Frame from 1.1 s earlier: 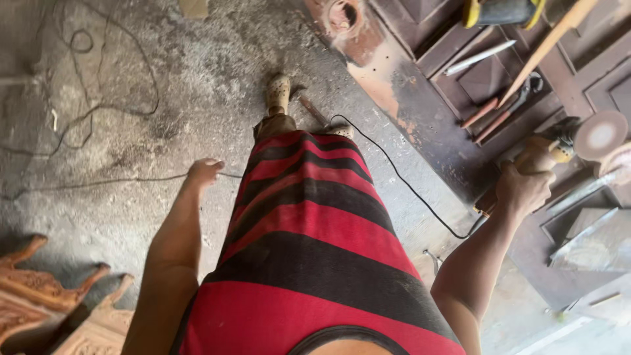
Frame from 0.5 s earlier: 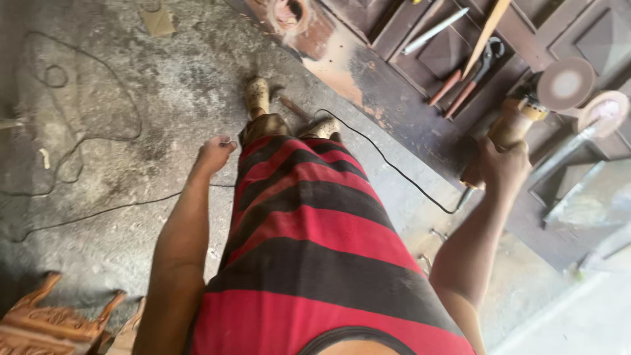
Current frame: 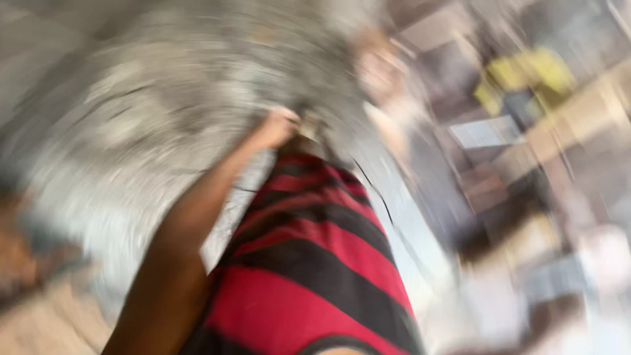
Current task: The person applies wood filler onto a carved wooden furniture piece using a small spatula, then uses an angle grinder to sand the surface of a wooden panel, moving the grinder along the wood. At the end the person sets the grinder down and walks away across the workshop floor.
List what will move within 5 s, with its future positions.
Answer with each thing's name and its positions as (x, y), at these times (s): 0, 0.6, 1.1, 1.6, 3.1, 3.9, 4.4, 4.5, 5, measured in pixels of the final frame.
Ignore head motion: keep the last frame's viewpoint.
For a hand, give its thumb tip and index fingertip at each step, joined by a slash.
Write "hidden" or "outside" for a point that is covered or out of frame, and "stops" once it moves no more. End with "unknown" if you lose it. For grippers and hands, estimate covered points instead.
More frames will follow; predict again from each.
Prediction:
small metal spatula: (554, 279) (554, 279) (572, 315) (536, 333) (351, 134) (301, 72) (310, 109) (312, 120) (277, 80)
round paddle with wood filler: (603, 258) (603, 258) (603, 258) (550, 311) (356, 112) (292, 65) (280, 83) (268, 69) (258, 81)
left hand: (301, 127)/(307, 122) (481, 277)/(485, 272) (576, 335)/(591, 329) (565, 334)/(569, 319) (320, 122)/(319, 126) (254, 86)/(261, 81) (249, 103)/(254, 105) (245, 98)/(250, 99) (236, 107)/(243, 105)
right hand: (544, 272)/(552, 268) (559, 314)/(568, 324) (583, 341)/(586, 339) outside (334, 154)/(352, 141) (307, 97)/(311, 78) (322, 129)/(318, 108) (327, 134)/(325, 115) (301, 108)/(272, 84)

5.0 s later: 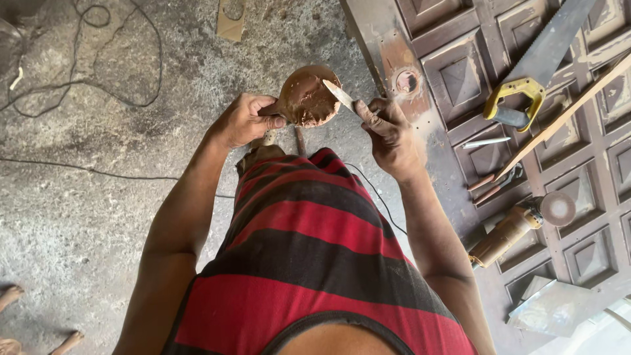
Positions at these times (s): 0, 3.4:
small metal spatula: (344, 99) (312, 20)
round paddle with wood filler: (310, 96) outside
left hand: (289, 122)/(288, 119) (158, 213)/(167, 213)

